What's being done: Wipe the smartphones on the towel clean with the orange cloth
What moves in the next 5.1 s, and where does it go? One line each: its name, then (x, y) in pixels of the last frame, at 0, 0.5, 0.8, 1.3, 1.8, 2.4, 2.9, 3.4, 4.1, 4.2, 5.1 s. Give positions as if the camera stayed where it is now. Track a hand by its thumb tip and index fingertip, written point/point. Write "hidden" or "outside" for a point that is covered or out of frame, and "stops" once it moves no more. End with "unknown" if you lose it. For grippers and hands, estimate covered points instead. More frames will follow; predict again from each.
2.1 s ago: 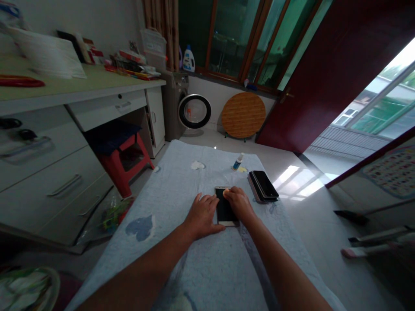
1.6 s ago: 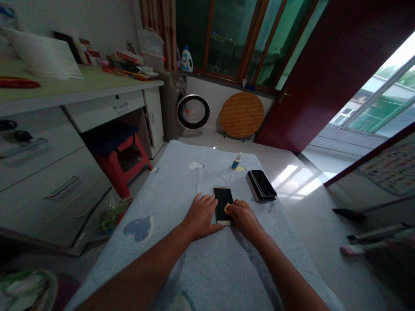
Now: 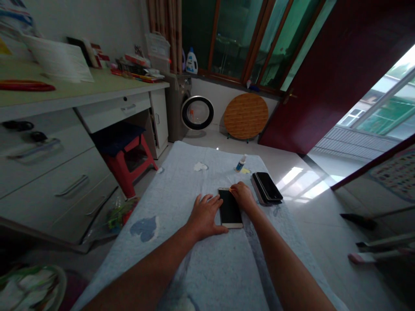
white smartphone: (230, 208) (229, 211) (230, 211) (228, 208) (229, 208) (229, 208) (229, 210) (227, 203) (228, 201) stops
orange cloth: (231, 189) (217, 189) (221, 187) (238, 206) (241, 222) (231, 188) (217, 191) (219, 200) (221, 216) (221, 212) (222, 206)
left hand: (228, 233)/(225, 201) (228, 233)/(225, 202) (228, 233)/(224, 202) (228, 232)/(224, 201) (229, 232)/(224, 202) (228, 232)/(224, 201) (227, 231)/(221, 193) (226, 229)/(218, 189) (227, 231)/(225, 202) (228, 232)/(225, 202) (228, 230)/(224, 197)
right hand: (232, 189)/(230, 190) (218, 186)/(217, 187) (223, 185)/(222, 186) (238, 199)/(238, 202) (243, 217)/(242, 220) (232, 186)/(231, 187) (219, 187)/(216, 189) (218, 211)/(215, 211) (221, 221)/(221, 223) (222, 217)/(220, 218) (221, 217)/(220, 216)

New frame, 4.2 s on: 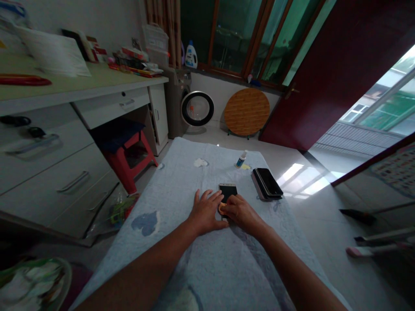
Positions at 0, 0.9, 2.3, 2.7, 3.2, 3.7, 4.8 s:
white smartphone: (228, 195) (229, 193) (229, 198) (229, 192) (230, 208) stops
orange cloth: (222, 207) (222, 201) (222, 214) (221, 205) (219, 198) (220, 185) (221, 182)
right hand: (223, 212)/(221, 213) (222, 212)/(220, 211) (224, 222)/(223, 225) (222, 214)/(221, 216) (221, 200)/(219, 202) (222, 185)/(219, 186) (223, 182)/(220, 183)

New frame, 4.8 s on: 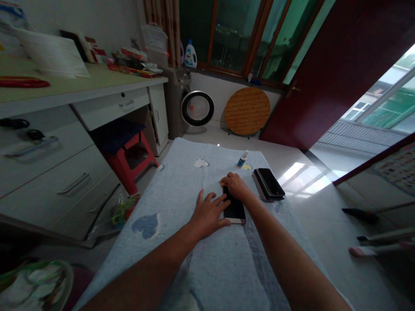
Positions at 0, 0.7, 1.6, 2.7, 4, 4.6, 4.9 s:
white smartphone: (234, 207) (232, 204) (231, 205) (231, 209) (233, 209) (234, 197) (234, 200)
orange cloth: (222, 183) (241, 200) (238, 191) hidden (221, 185) hidden hidden
left hand: (231, 222)/(233, 202) (231, 223)/(232, 203) (229, 225)/(229, 204) (231, 225)/(226, 204) (230, 223)/(228, 207) (222, 219)/(229, 197) (220, 226)/(232, 205)
right hand: (224, 183)/(221, 184) (243, 195)/(241, 195) (238, 189)/(236, 192) (227, 190)/(226, 189) (223, 186)/(221, 188) (221, 218)/(220, 219) (224, 224)/(221, 226)

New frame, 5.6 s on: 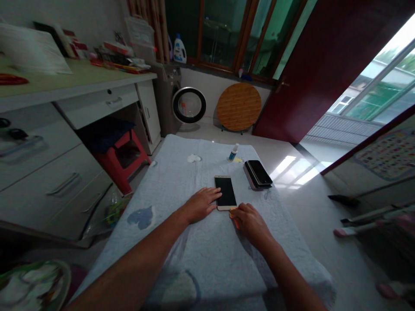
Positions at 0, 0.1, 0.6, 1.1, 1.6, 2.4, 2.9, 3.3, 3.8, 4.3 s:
white smartphone: (225, 193) (225, 193) (225, 192) (225, 192) (225, 192) (225, 192) (224, 193) (224, 191) (215, 187) (212, 186)
orange cloth: (233, 216) (232, 214) (222, 212) (239, 218) (231, 206) (235, 206) (232, 200) (233, 199) (224, 200) (226, 196)
left hand: (216, 206)/(223, 195) (216, 206)/(223, 195) (215, 206)/(223, 195) (215, 209)/(223, 195) (218, 211)/(223, 195) (219, 211)/(222, 194) (219, 213)/(220, 195) (220, 211)/(221, 194) (220, 202)/(218, 181) (209, 192)/(203, 172)
right hand: (235, 215)/(230, 217) (233, 214)/(228, 217) (223, 215)/(220, 218) (239, 212)/(236, 219) (232, 207)/(229, 210) (236, 207)/(232, 209) (233, 193)/(230, 194) (234, 193)/(231, 191) (223, 195)/(219, 188) (227, 191)/(222, 186)

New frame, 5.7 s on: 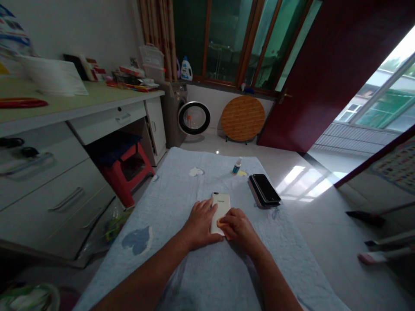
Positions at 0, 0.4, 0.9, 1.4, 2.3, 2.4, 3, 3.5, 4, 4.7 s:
orange cloth: (220, 223) (228, 212) (220, 213) (225, 210) (230, 224) (231, 232) (226, 204) (220, 199) (212, 196) (213, 193)
right hand: (221, 224)/(218, 224) (229, 210)/(226, 210) (220, 219)/(215, 216) (227, 212)/(223, 210) (233, 217)/(232, 221) (233, 224)/(233, 229) (229, 199)/(230, 201) (221, 191)/(220, 195) (213, 196)/(214, 197) (214, 193)/(214, 194)

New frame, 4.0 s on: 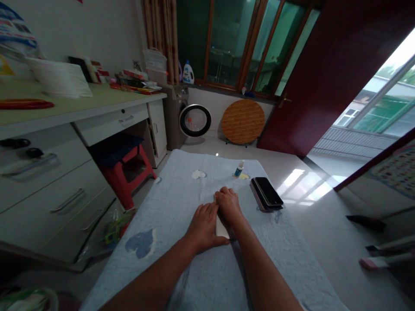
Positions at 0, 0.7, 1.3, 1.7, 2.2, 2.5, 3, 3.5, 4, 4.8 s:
orange cloth: (215, 199) (216, 196) (227, 202) (217, 203) (214, 198) (215, 196) (226, 201) (220, 201) (214, 196) (228, 198)
right hand: (217, 199)/(217, 200) (217, 196)/(217, 197) (230, 195)/(229, 198) (219, 198)/(220, 200) (216, 199)/(213, 198) (216, 195)/(217, 197) (228, 195)/(228, 198) (221, 197)/(222, 199) (215, 197)/(213, 198) (230, 194)/(231, 198)

